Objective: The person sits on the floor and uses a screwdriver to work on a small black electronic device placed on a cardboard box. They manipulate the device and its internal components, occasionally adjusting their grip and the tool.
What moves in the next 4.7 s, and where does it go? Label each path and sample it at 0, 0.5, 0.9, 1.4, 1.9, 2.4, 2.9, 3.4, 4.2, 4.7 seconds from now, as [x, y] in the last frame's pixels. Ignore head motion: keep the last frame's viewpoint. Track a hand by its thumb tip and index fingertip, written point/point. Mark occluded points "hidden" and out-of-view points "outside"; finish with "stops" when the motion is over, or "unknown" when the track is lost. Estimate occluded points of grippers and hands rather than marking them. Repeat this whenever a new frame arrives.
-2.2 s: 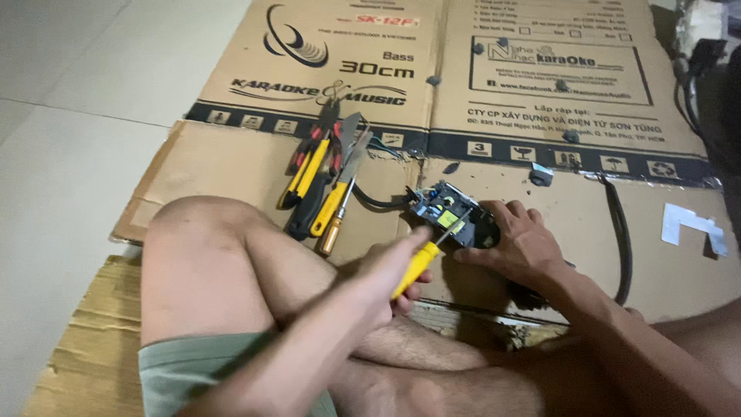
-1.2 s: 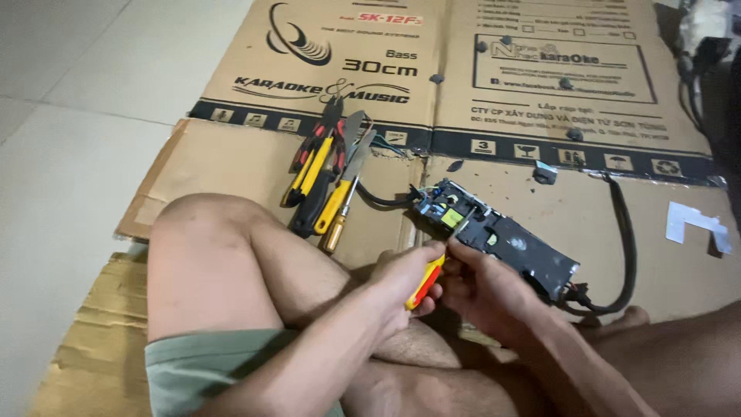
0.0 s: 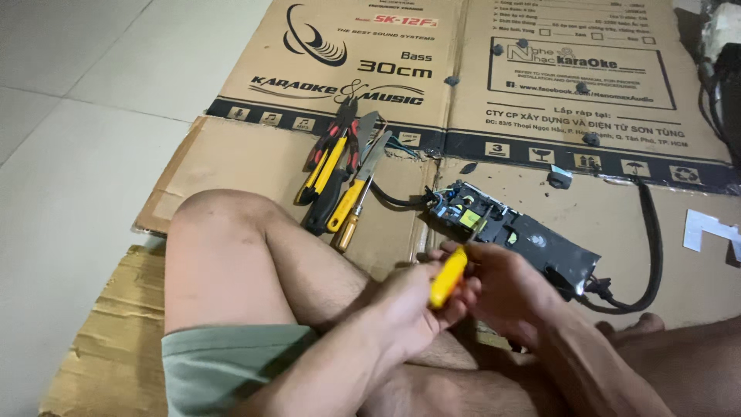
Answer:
yellow and red handled screwdriver: [460, 255] [465, 261] [462, 258] [461, 244] [458, 245] [466, 245] [464, 253] [471, 254] [467, 241] [423, 222]
left hand: [445, 269]/[467, 270] [476, 274]/[459, 294] [479, 271]/[446, 283] [439, 247]/[465, 277] [442, 244]/[465, 266] [457, 237]/[459, 263] [466, 271]/[444, 281] [464, 282]/[448, 254] [460, 253]/[445, 278] [419, 236]/[419, 257]
right hand: [466, 243]/[435, 251] [459, 234]/[448, 266] [458, 245]/[439, 258] [469, 239]/[450, 244] [463, 240]/[440, 239] [471, 229]/[464, 242] [450, 229]/[451, 259] [453, 231]/[460, 251] [459, 223]/[458, 261] [480, 231]/[496, 213]

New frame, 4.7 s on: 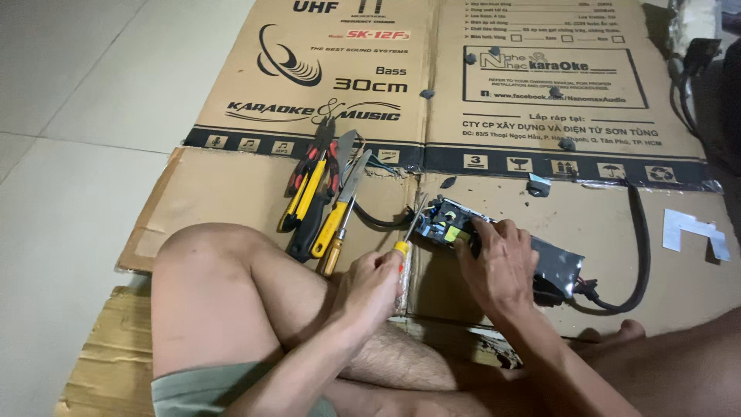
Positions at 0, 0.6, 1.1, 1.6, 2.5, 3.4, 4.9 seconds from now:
yellow and red handled screwdriver: [402, 246] [400, 245] [380, 210] [365, 204] [365, 204] [365, 204] [438, 254]
opened black power adapter with cables: [496, 242] [495, 244] [494, 241] [476, 256] [482, 248] [484, 249] [493, 239]
left hand: [401, 258]/[403, 278] [401, 255]/[404, 273] [381, 234]/[370, 226] [416, 233]/[415, 232] [465, 237]/[462, 237] [473, 232]/[466, 235] [438, 270]/[425, 266]
right hand: [462, 246]/[476, 226] [466, 244]/[477, 222] [471, 277]/[498, 217] [452, 280]/[492, 248] [467, 288]/[493, 251] [468, 289]/[493, 250] [464, 265]/[486, 214]

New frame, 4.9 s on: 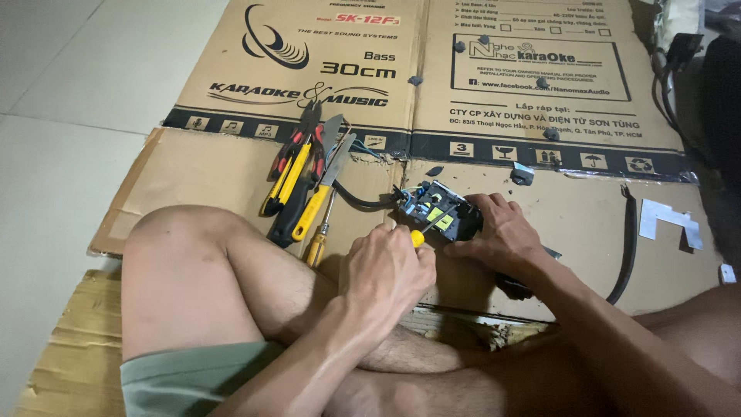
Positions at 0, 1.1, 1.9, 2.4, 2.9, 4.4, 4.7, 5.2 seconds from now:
left hand: [418, 254]/[405, 251] [421, 263]/[408, 244] [415, 259]/[415, 230] [414, 257]/[414, 214] [432, 247]/[419, 258] [414, 248]/[401, 249] [410, 247]/[395, 248] [411, 253]/[400, 251]

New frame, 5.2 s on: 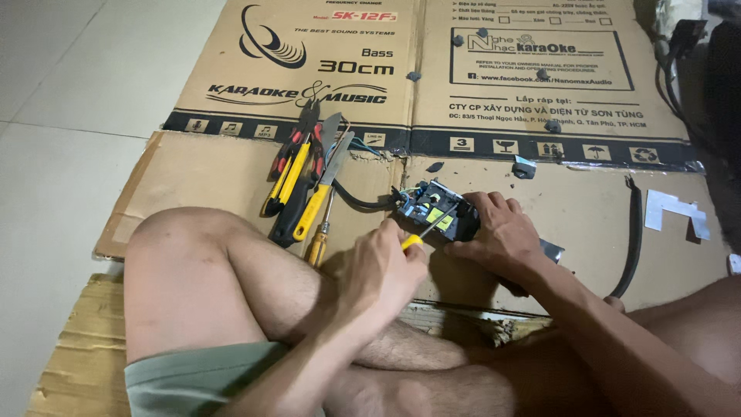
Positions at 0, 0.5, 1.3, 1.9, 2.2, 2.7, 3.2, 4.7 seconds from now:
yellow and red handled screwdriver: [415, 240] [419, 245] [397, 250] [392, 231] [381, 204] [380, 215] [380, 215] hidden
left hand: [413, 251]/[402, 250] [399, 238]/[410, 249] [404, 243]/[393, 255] [396, 238]/[382, 239] [383, 222]/[373, 210] [459, 207]/[451, 206] [449, 206]/[437, 198] [426, 242]/[420, 236]
right hand: [454, 248]/[466, 199] [451, 249]/[470, 198] [448, 250]/[458, 210] [458, 247]/[454, 205] [471, 268]/[500, 221] [468, 269]/[495, 223] [478, 264]/[496, 227] [462, 248]/[493, 207]

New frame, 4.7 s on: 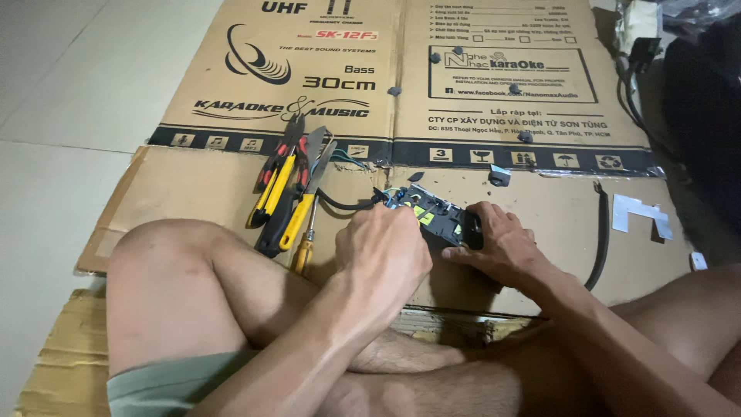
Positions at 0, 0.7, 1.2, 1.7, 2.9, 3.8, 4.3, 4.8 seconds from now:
yellow and red handled screwdriver: hidden hidden [391, 244] [395, 248] [398, 240] [401, 241] [383, 222] hidden
left hand: [405, 246]/[400, 241] [411, 234]/[405, 241] [387, 262]/[377, 245] [398, 240]/[396, 258] [388, 236]/[408, 251] [387, 263]/[387, 226] [394, 233]/[390, 235] [414, 194]/[408, 202]
right hand: [443, 252]/[471, 213] [445, 253]/[471, 212] [440, 262]/[470, 217] [422, 246]/[444, 204] [424, 246]/[444, 204] [427, 249]/[444, 203] [424, 250]/[456, 212] [426, 254]/[453, 218]

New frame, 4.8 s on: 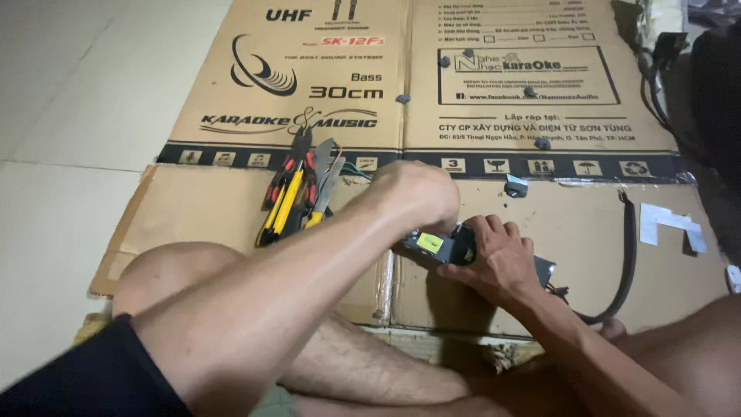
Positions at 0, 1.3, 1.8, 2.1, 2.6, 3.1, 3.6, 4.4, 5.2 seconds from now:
yellow and red handled screwdriver: hidden hidden [349, 221] [319, 216] [308, 216] stops
small amber handled screwdriver: [304, 280] [304, 280] [304, 280] [304, 280] [341, 266] [371, 255] [397, 279] [399, 283] [403, 298]
left hand: [428, 213]/[422, 221] [401, 275]/[405, 278] [344, 250]/[350, 234] [306, 241]/[316, 210] [312, 263]/[311, 259] [371, 258]/[365, 261] [399, 280]/[393, 277] [396, 288]/[395, 281] [443, 238]/[442, 240]
right hand: [441, 271]/[468, 232] [447, 277]/[467, 231] [437, 272]/[463, 230] [435, 275]/[458, 223] [453, 257]/[451, 240] [443, 282]/[474, 233] [439, 273]/[443, 230] [442, 274]/[448, 234] [463, 285]/[493, 245]

